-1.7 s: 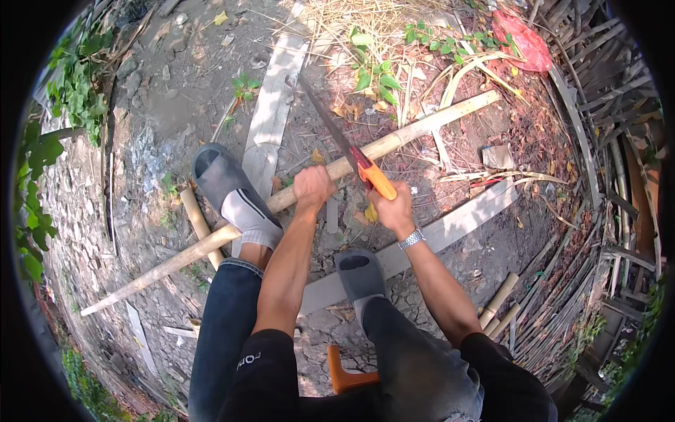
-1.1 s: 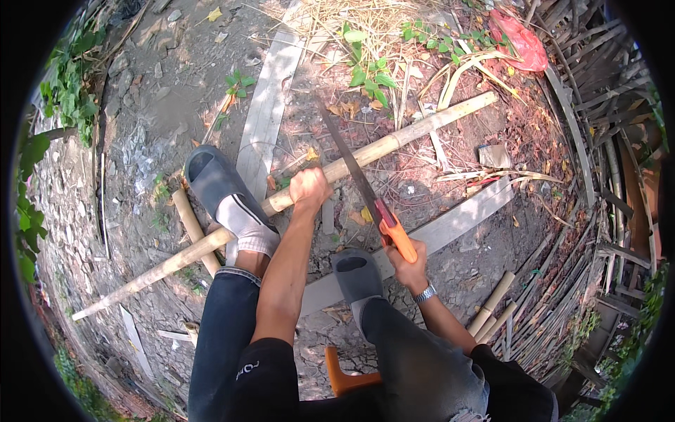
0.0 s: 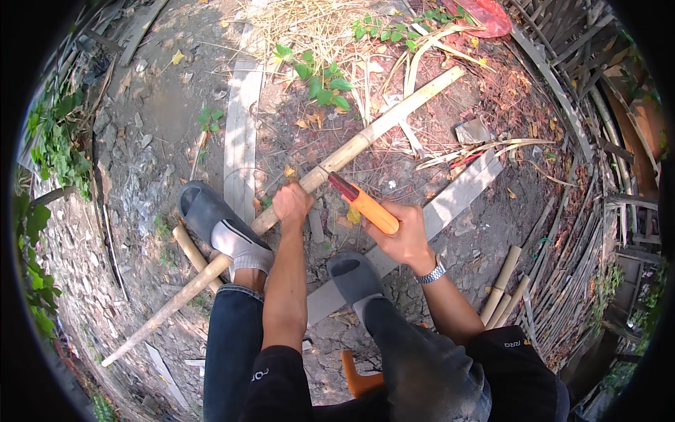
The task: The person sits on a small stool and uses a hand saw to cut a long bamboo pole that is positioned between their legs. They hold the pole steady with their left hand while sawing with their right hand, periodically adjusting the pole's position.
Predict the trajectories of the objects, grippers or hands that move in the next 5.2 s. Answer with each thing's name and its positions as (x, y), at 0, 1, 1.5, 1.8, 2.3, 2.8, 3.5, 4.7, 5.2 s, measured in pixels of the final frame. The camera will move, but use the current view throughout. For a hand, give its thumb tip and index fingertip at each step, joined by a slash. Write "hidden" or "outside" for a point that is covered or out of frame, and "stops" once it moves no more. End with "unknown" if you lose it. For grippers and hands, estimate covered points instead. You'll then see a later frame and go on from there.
hand saw with orange handle: (340, 186) (359, 212) (354, 219) (353, 219) (392, 257) (384, 191) (369, 218) (382, 231) (371, 235)
long bamboo pole: (280, 209) (284, 194) (277, 202) (274, 207) (273, 205) (261, 222) (273, 210) (273, 205) (271, 203)
left hand: (302, 194)/(296, 192) (305, 192)/(295, 182) (294, 205)/(276, 198) (287, 199)/(280, 198) (285, 197)/(279, 197) (287, 200)/(284, 199) (287, 200)/(285, 200) (288, 203)/(283, 202) (280, 195)/(274, 194)
right hand: (370, 223)/(369, 214) (368, 257)/(368, 243) (366, 272)/(366, 254) (363, 270)/(365, 263) (416, 307)/(414, 304) (411, 247)/(421, 254) (390, 265)/(389, 261) (412, 268)/(411, 274) (396, 272)/(394, 270)

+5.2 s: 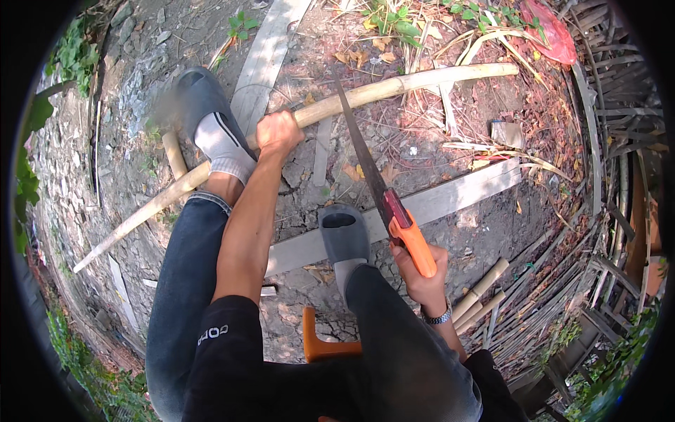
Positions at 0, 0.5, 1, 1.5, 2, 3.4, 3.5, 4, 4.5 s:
hand saw with orange handle: (384, 195) (359, 125) (377, 168) (380, 183) (362, 147) (410, 181) (400, 191) (398, 187) (384, 182)
long bamboo pole: (280, 129) (283, 136) (289, 134) (294, 130) (288, 130) (295, 150) (293, 158) (295, 142) (290, 144)
left hand: (292, 123)/(286, 120) (296, 127)/(290, 120) (311, 133)/(305, 124) (308, 129)/(303, 124) (304, 126)/(300, 121) (333, 147)/(318, 132) (334, 154)/(319, 143) (332, 142)/(322, 123) (331, 136)/(319, 122)
right hand: (398, 243)/(396, 240) (366, 172)/(368, 176) (378, 212)/(379, 215) (383, 236)/(382, 241) (365, 196)/(365, 199) (409, 250)/(410, 245) (403, 252)/(405, 245) (400, 244)/(401, 245) (395, 237)/(395, 235)

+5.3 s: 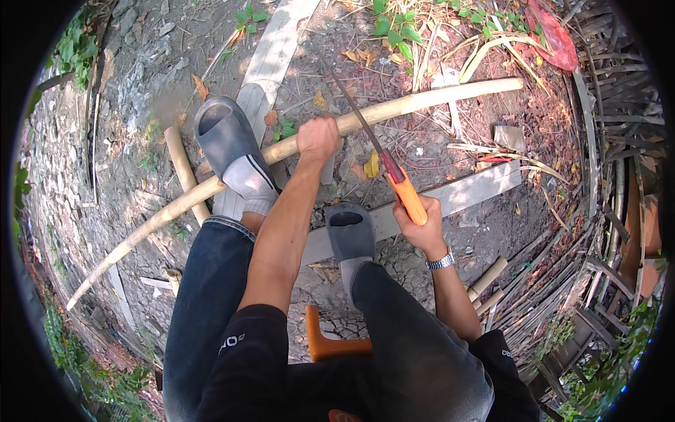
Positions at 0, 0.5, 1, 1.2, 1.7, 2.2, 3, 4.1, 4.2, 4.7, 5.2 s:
hand saw with orange handle: (383, 156) (377, 142) (381, 143) (383, 158) (369, 122) (367, 119) (387, 171) (379, 154) (386, 162) (393, 188) (400, 201)
long bamboo pole: (293, 145) (291, 138) (288, 142) (290, 140) (296, 137) (297, 136) (300, 130) (299, 124) (299, 130) (288, 129) (296, 128)
left hand: (330, 130)/(327, 131) (327, 130)/(322, 127) (331, 126)/(327, 123) (330, 125)/(325, 123) (332, 128)/(328, 124) (331, 128)/(327, 123) (329, 126)/(323, 123) (326, 125)/(319, 118) (325, 125)/(318, 118) (318, 126)/(312, 119) (321, 131)/(316, 125)
right hand: (396, 205)/(398, 210) (393, 191)/(396, 199) (393, 196)/(396, 200) (393, 211)/(395, 213) (384, 179)/(387, 183) (380, 175)/(385, 182) (395, 225)/(397, 227) (391, 209)/(391, 208) (395, 220)/(395, 219) (401, 234)/(400, 234) (405, 247)/(402, 240)

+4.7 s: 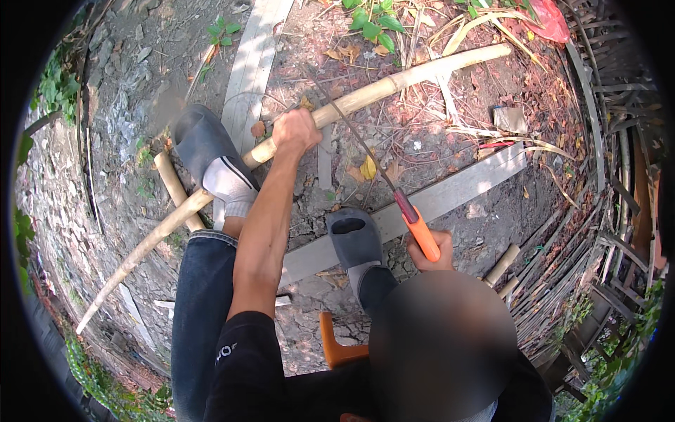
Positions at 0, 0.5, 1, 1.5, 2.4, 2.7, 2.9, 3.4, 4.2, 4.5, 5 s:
hand saw with orange handle: (394, 190) (404, 203) (383, 176) (371, 135) (351, 133) (441, 113) (543, 157) (506, 209) (504, 241) stops
long bamboo pole: (283, 139) (290, 137) (290, 134) (292, 133) (287, 135) (274, 134) (282, 132) (270, 134) (209, 188) (168, 419) (241, 389)
left hand: (312, 133)/(306, 126) (316, 137)/(311, 131) (311, 134)/(306, 129) (312, 132)/(309, 125) (315, 126)/(307, 122) (302, 132)/(297, 123) (305, 130)/(299, 119) (282, 142)/(276, 113) (210, 204)/(206, 167) (178, 393)/(146, 364) (245, 402)/(230, 386)
right hand: (408, 237)/(407, 237) (414, 250)/(410, 243) (392, 223)/(394, 222) (385, 191)/(384, 190) (362, 192)/(368, 193) (452, 192)/(452, 181) (526, 225)/(525, 219) (479, 242)/(503, 231) (538, 105)/(557, 25) unknown

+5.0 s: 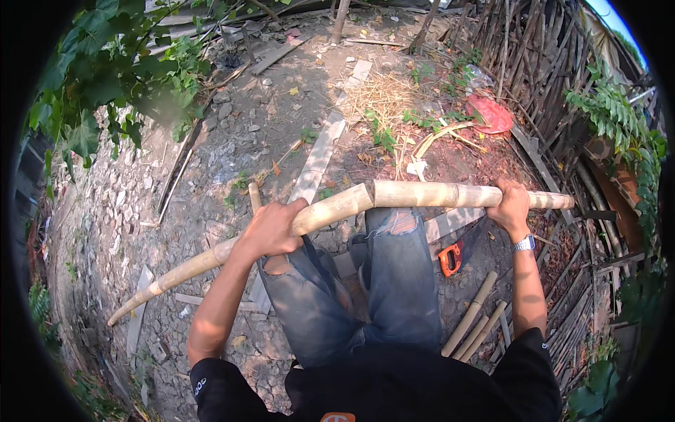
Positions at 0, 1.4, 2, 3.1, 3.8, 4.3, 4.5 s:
long bamboo pole: (301, 223) (228, 199) (296, 205) (299, 213) (311, 232) (320, 229) (332, 229)
short cut bamboo piece: hidden (482, 322) hidden (410, 305) (512, 206) (429, 216) (441, 204)
left hand: (293, 240)/(301, 209) (268, 186)/(260, 154) (382, 157)/(368, 125) (299, 245)/(293, 228) (296, 252)/(292, 229) (299, 250)/(292, 225) (316, 250)/(306, 227)
right hand: (487, 198)/(494, 192) (495, 288)/(507, 282) (399, 127)/(400, 129) (432, 332)/(451, 328) (513, 182)/(523, 187) (431, 199)/(449, 213) (422, 212)/(435, 221)

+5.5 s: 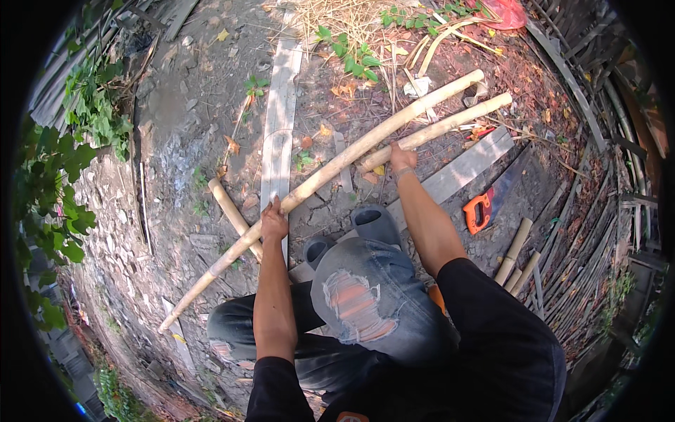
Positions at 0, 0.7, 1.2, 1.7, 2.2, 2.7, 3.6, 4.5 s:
long bamboo pole: (301, 193) (301, 196) (297, 196) (307, 198) (310, 198) (308, 200) (298, 206) (307, 208)
short cut bamboo piece: (438, 130) (408, 146) (420, 137) (418, 139) (415, 138) (484, 182) (463, 301) (463, 301)
left hand: (277, 215)/(272, 200) (273, 221)/(269, 207) (273, 221)/(267, 208) (311, 209)/(294, 195) (333, 189)/(323, 175) (333, 187)/(321, 177) (332, 187)/(321, 175) (336, 181)/(321, 180)
right hand: (384, 145)/(401, 154) (370, 180)/(373, 174) (387, 165)/(387, 163) (382, 164)/(383, 162) (375, 157)/(379, 155) (471, 213)/(470, 210) unknown

